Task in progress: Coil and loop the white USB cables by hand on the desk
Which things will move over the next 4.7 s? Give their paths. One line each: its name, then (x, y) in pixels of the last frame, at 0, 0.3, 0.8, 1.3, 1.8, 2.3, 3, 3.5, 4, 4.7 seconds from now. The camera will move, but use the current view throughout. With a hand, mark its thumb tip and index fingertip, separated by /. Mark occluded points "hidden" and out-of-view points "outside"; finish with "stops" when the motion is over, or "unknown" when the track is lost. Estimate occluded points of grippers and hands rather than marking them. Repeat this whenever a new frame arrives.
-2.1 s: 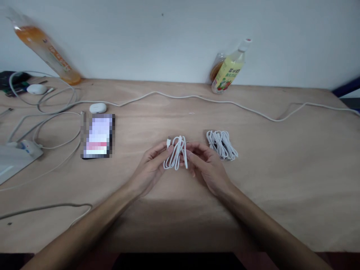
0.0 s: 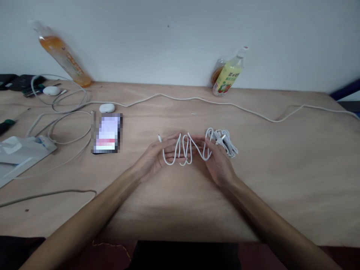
white USB cable: (186, 149) (187, 150) (189, 146) (185, 145) (186, 148) (186, 148) (187, 148) (186, 150) (185, 151) (183, 157)
left hand: (175, 142)/(183, 134) (182, 151)/(189, 143) (178, 141)/(190, 140) (172, 139)/(184, 133) (171, 141)/(183, 133) (171, 138)/(184, 132) (184, 154)/(182, 130) (179, 147)/(187, 131) (175, 146)/(188, 133) (180, 148)/(190, 139)
right hand: (200, 135)/(191, 143) (200, 135)/(190, 144) (209, 130)/(193, 131) (195, 139)/(187, 146) (190, 143)/(186, 152) (189, 144)/(189, 150) (190, 143)/(189, 150) (189, 145)/(187, 150) (186, 148)/(185, 153) (184, 155)/(184, 166)

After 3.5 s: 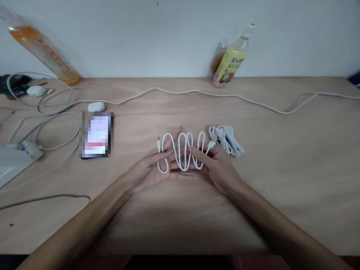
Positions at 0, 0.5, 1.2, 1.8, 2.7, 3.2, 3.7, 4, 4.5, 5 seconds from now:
white USB cable: (184, 152) (183, 153) (181, 160) (182, 164) (184, 159) (185, 154) (185, 149) stops
left hand: (175, 149)/(184, 129) (171, 148)/(186, 131) (176, 150)/(188, 138) (183, 152)/(184, 133) (180, 145)/(201, 153) (174, 141)/(191, 137) (167, 135)/(183, 132) (169, 134)/(182, 135) (180, 151)/(188, 136) (178, 149)/(186, 134)
right hand: (186, 147)/(185, 152) (183, 150)/(183, 155) (181, 159)/(182, 170) (180, 165)/(177, 175) (185, 156)/(183, 166) (187, 146)/(191, 161) (192, 140)/(190, 152) (188, 144)/(187, 155) (188, 144)/(192, 162) (185, 146)/(192, 160)

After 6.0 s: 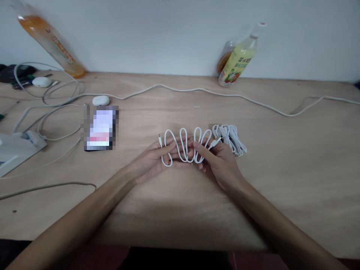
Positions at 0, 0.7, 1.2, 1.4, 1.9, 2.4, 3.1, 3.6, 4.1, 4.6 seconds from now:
left hand: (177, 143)/(192, 139) (177, 142)/(191, 139) (175, 141)/(191, 139) (172, 139)/(191, 138) (156, 122)/(191, 136) (150, 121)/(190, 135) (174, 148)/(190, 133) (174, 152)/(189, 134) stops
right hand: (190, 142)/(192, 154) (190, 142)/(187, 149) (191, 141)/(189, 153) (192, 139)/(193, 156) (195, 137)/(194, 156) (196, 137)/(196, 156) (198, 137)/(195, 155) (198, 138)/(195, 154) (197, 138)/(194, 156) (194, 141)/(192, 156)

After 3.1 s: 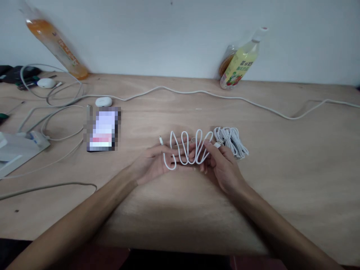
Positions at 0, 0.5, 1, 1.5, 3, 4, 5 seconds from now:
left hand: (176, 149)/(192, 134) (176, 153)/(191, 136) (177, 151)/(192, 138) (176, 152)/(192, 140) (178, 152)/(192, 143) (183, 151)/(194, 144) (176, 143)/(191, 140)
right hand: (200, 139)/(197, 156) (200, 139)/(197, 155) (199, 140)/(196, 157) (196, 142)/(193, 157) (192, 145)/(190, 161) (194, 145)/(192, 163) (195, 144)/(197, 159)

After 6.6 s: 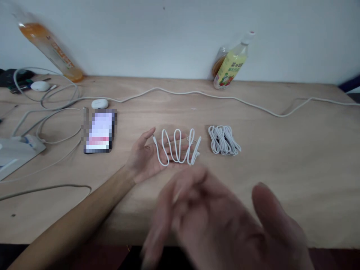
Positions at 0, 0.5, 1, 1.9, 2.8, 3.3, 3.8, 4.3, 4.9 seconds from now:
left hand: (157, 127)/(187, 136) (157, 126)/(187, 137) (157, 126)/(187, 134) (171, 140)/(189, 134) (165, 135)/(179, 129) (166, 136)/(180, 128) (166, 136)/(183, 130) (164, 134)/(180, 129) (164, 135)/(178, 127)

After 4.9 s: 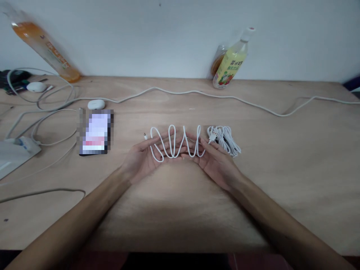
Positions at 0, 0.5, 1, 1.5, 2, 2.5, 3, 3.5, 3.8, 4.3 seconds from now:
left hand: (162, 136)/(176, 128) (166, 139)/(179, 128) (164, 137)/(182, 131) (164, 135)/(182, 131) (156, 129)/(182, 132) (147, 124)/(181, 132) (147, 124)/(180, 132) (150, 125)/(181, 133) (168, 144)/(181, 134) (166, 145)/(182, 133)

